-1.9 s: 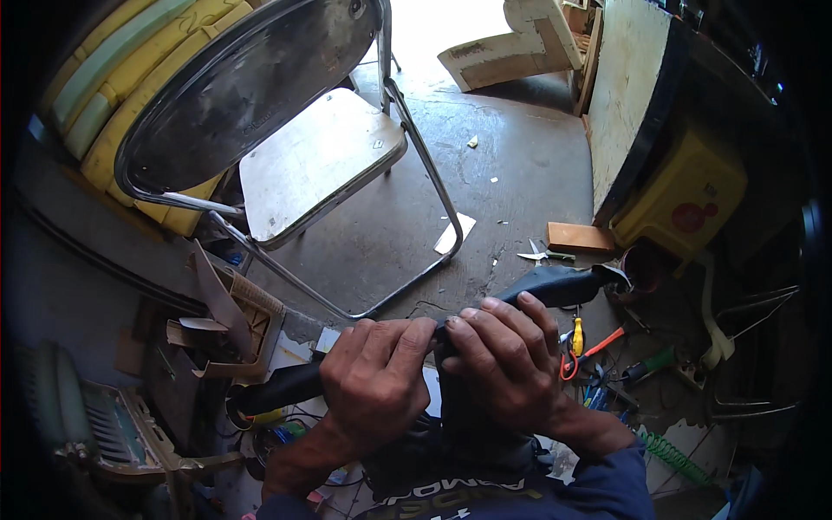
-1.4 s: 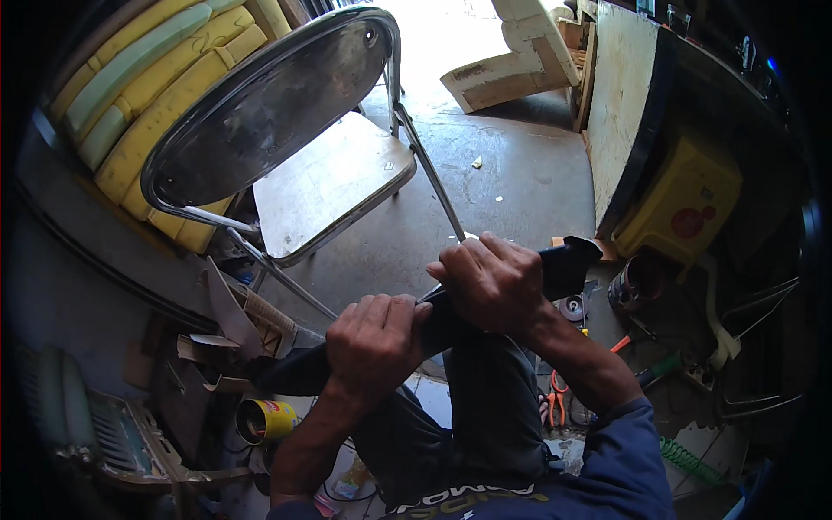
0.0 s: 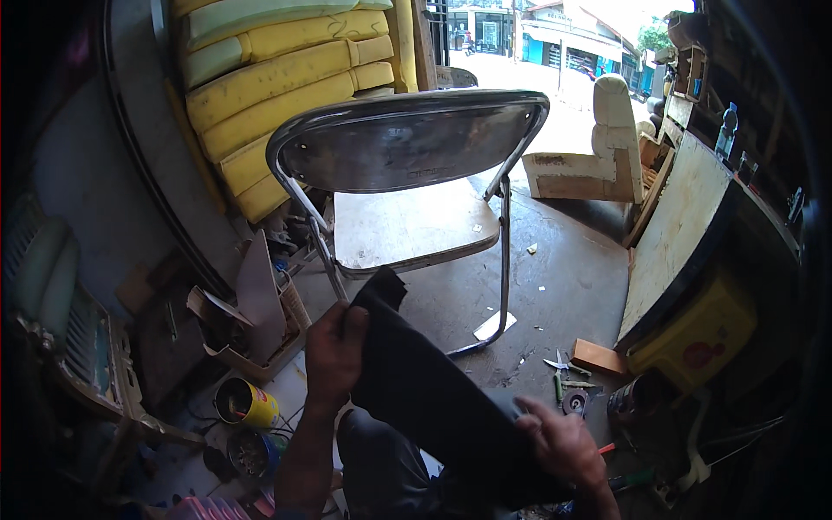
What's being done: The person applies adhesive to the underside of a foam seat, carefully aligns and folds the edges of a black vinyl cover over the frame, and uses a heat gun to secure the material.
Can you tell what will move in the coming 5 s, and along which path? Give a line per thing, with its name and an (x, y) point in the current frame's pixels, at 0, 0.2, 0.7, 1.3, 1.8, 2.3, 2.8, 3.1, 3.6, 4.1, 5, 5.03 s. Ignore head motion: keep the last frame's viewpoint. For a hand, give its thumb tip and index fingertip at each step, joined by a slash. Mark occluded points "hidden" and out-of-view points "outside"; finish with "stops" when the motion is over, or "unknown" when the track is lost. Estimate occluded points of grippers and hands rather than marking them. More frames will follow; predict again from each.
oval chair panel covered in black vinyl: (442, 406) (438, 421) (474, 446) (469, 448) (462, 446) (456, 450) (453, 448) (441, 459) (440, 461) (445, 457) (459, 446) (459, 446)
left hand: (364, 308)/(368, 318) (438, 334)/(423, 345) (498, 363)/(478, 369) (492, 376)/(482, 362) (481, 382)/(484, 363) (474, 379)/(467, 376) (469, 381)/(455, 353) (463, 409)/(461, 387) (463, 399)/(455, 384) (481, 378)/(467, 371) (467, 368)/(468, 365) (466, 366)/(467, 364)
right hand: (524, 420)/(524, 403) (506, 388)/(488, 367) (516, 365)/(502, 362) (504, 361)/(501, 364) (502, 363)/(502, 365) (495, 361)/(489, 368) (459, 354)/(438, 369) (443, 371)/(419, 377) (444, 354)/(420, 357) (489, 413)/(497, 399) (488, 414)/(489, 409) (488, 413)/(489, 408)

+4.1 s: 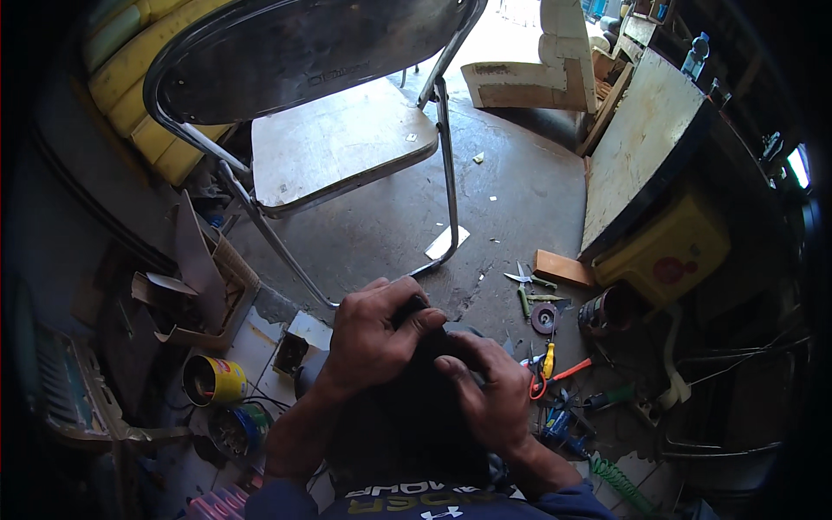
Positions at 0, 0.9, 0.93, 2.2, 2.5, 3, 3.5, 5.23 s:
oval chair panel covered in black vinyl: (410, 413) (424, 393) (424, 393) (435, 337) (439, 298) (478, 267) (422, 339) (400, 393)
left hand: (434, 315)/(416, 309) (417, 302)/(419, 298) (416, 301)/(418, 297) (327, 260)/(334, 260) (306, 258)/(314, 254) (387, 397)/(383, 366) (378, 362)/(369, 324) (332, 321)/(329, 313)
right hand: (450, 356)/(457, 337) (450, 352)/(451, 345) (450, 352)/(451, 344) (488, 301)/(495, 306) (529, 266)/(543, 243) (517, 282)/(509, 266) (493, 322)/(481, 334) (411, 318)/(407, 315)

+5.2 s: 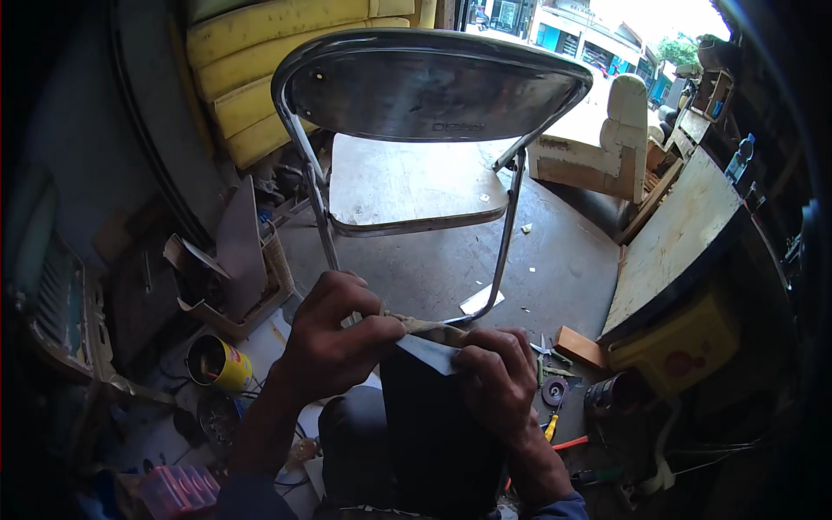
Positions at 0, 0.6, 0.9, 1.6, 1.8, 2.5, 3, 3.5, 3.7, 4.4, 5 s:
oval chair panel covered in black vinyl: (439, 422) (432, 436) (431, 433) (429, 425) (426, 426) (426, 421) (425, 414) (428, 423) (429, 434) (450, 442) (451, 448)
left hand: (391, 344)/(396, 336) (390, 367)/(391, 361) (390, 355)/(393, 350) (387, 337)/(385, 330) (387, 332)/(379, 326) (387, 326)/(374, 311) (391, 319)/(373, 306) (385, 325)/(375, 307) (389, 339)/(382, 319) (431, 380)/(428, 367) (414, 395)/(408, 385)
right hand: (462, 359)/(464, 354) (448, 382)/(456, 376) (453, 367)/(462, 364) (444, 343)/(453, 336) (443, 340)/(453, 334) (436, 323)/(450, 320) (431, 314)/(448, 304) (410, 328)/(422, 321) (404, 343)/(412, 339) (425, 318)/(418, 331) (483, 384)/(447, 393)

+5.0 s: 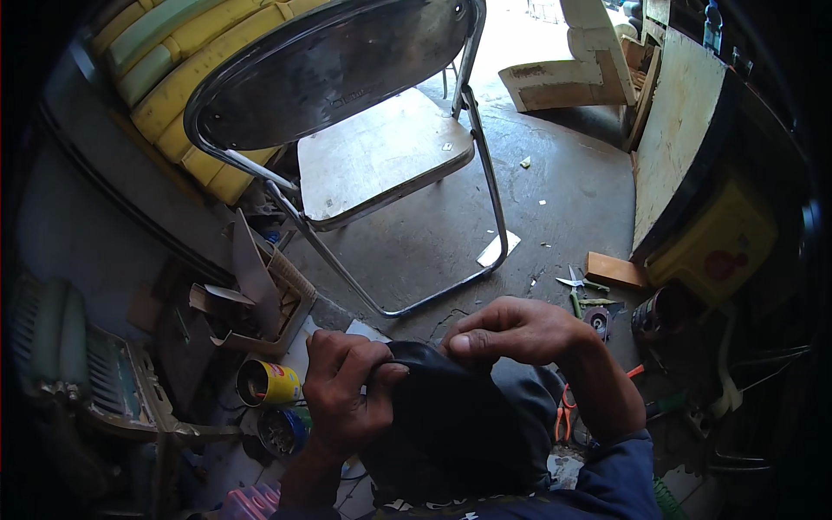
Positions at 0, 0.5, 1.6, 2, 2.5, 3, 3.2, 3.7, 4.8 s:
oval chair panel covered in black vinyl: (445, 416) (440, 423) (426, 432) (421, 433) (425, 427) (421, 431) (422, 425) (425, 428) (438, 433)
left hand: (399, 367)/(385, 358) (380, 377)/(366, 370) (384, 391)/(364, 380) (388, 395)/(367, 382) (393, 395)/(371, 380) (395, 399)/(370, 385) (396, 392)/(371, 378) (397, 394)/(374, 377) (409, 387)/(390, 378)
right hand: (457, 343)/(437, 358) (472, 348)/(450, 334) (417, 354)/(415, 378) (407, 357)/(405, 333) (394, 356)/(406, 359) (403, 372)/(423, 389) (416, 350)/(425, 365) (405, 353)/(406, 347) (439, 366)/(436, 383)

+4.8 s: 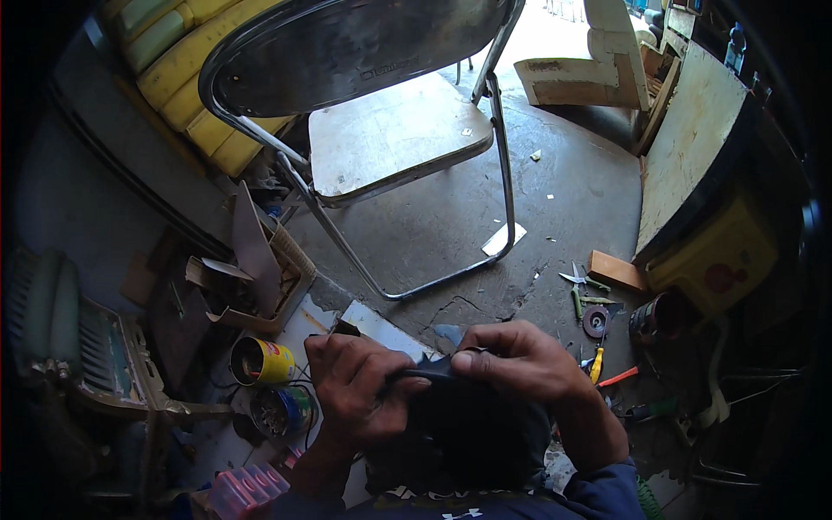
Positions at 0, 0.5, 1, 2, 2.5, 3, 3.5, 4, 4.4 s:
oval chair panel covered in black vinyl: (452, 422) (455, 421) (453, 419) (451, 413) (451, 421) (446, 412) (429, 359) (446, 367) (473, 348)
left hand: (424, 374)/(407, 363) (442, 391)/(441, 354) (440, 383)/(429, 364) (451, 399)/(441, 378) (453, 406)/(454, 384) (421, 375)/(423, 361) (323, 357)/(314, 349) (453, 353)/(448, 325) (459, 331)/(469, 316)
right hand: (460, 354)/(451, 371) (440, 349)/(430, 363) (459, 359)/(443, 369) (469, 378)/(458, 394) (444, 373)/(431, 380) (441, 388)/(443, 373) (509, 346)/(504, 341) (494, 351)/(497, 329) (511, 334)/(519, 311)

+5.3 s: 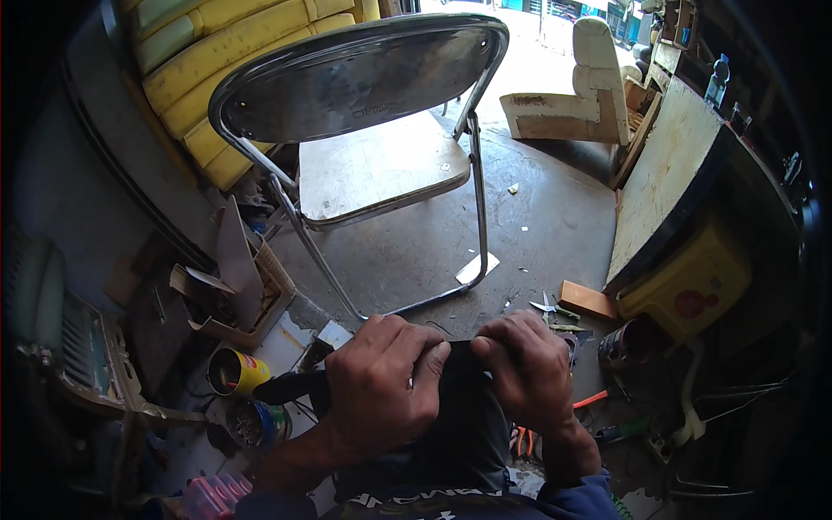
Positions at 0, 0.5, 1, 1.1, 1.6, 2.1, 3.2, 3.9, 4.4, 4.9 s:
oval chair panel covered in black vinyl: (442, 369) (440, 383) (446, 360) (443, 359) (431, 357) (455, 354) (462, 368) (456, 377) (446, 366) (447, 363)
left hand: (441, 350)/(435, 347) (445, 388)/(458, 365) (446, 348)/(436, 343) (445, 347)/(436, 339) (408, 348)/(410, 337) (431, 359)/(430, 323) (484, 377)/(494, 366) (477, 375)/(497, 350) (479, 366)/(497, 353) (479, 362)/(492, 352)
right hand: (476, 347)/(486, 339) (472, 360)/(477, 362) (482, 348)/(493, 323) (473, 349)/(482, 327) (471, 343)/(477, 329) (533, 356)/(525, 303) (509, 382)/(525, 371) (497, 378)/(525, 362) (500, 365)/(524, 351) (505, 353)/(524, 342)

